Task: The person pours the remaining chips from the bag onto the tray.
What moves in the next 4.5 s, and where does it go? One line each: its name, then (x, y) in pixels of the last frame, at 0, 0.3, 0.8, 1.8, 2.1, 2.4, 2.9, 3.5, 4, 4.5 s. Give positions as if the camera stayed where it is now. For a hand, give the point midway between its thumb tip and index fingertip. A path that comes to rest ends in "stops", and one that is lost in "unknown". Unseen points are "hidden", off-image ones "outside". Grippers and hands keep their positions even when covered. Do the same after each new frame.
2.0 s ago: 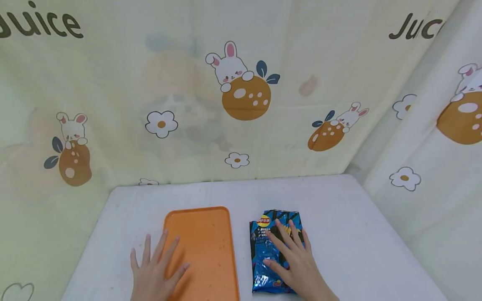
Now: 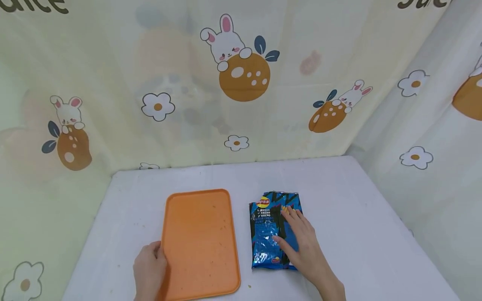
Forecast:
blue chip bag: (276, 231) (276, 231) (278, 231) (279, 227) (277, 229) (276, 228) (276, 226) (275, 210) (257, 201) (238, 195)
right hand: (285, 222) (302, 221) (313, 234) (303, 239) (300, 242) (298, 241) (299, 240) (300, 228) (285, 220) (270, 205)

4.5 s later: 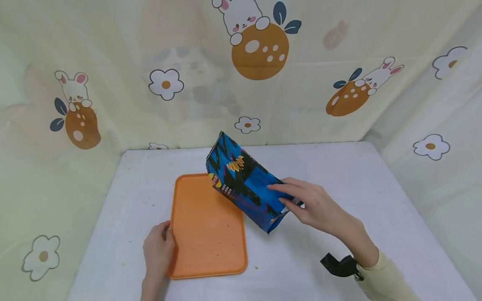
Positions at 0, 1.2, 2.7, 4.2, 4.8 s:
blue chip bag: (249, 182) (227, 199) (231, 201) (232, 192) (234, 196)
right hand: (282, 194) (258, 200) (257, 198) (261, 191) (261, 192)

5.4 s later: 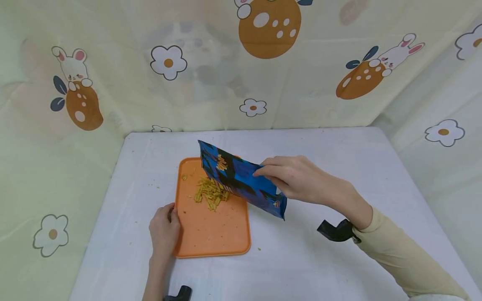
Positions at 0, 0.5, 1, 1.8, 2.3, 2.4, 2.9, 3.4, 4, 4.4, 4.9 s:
blue chip bag: (240, 179) (244, 178) (260, 178) (304, 179) (331, 174) (332, 174) (327, 175) (316, 175) (305, 174) (296, 189) (294, 191)
right hand: (270, 177) (274, 177) (292, 183) (332, 190) (353, 188) (355, 187) (348, 188) (335, 185) (315, 191) (288, 207) (281, 212)

